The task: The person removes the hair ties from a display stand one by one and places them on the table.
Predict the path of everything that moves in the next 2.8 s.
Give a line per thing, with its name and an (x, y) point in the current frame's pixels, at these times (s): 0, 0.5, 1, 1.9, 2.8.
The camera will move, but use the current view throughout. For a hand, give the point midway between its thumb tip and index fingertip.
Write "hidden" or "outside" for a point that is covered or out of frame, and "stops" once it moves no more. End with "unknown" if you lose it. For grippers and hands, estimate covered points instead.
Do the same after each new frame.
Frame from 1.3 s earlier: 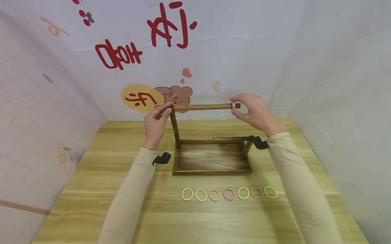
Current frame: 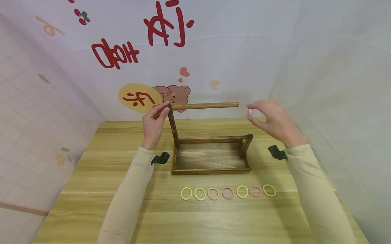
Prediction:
pink hair tie: (250, 113) (258, 123) (262, 138) (268, 159) (276, 178)
right hand: (250, 111) (258, 123) (262, 137) (267, 158) (275, 177)

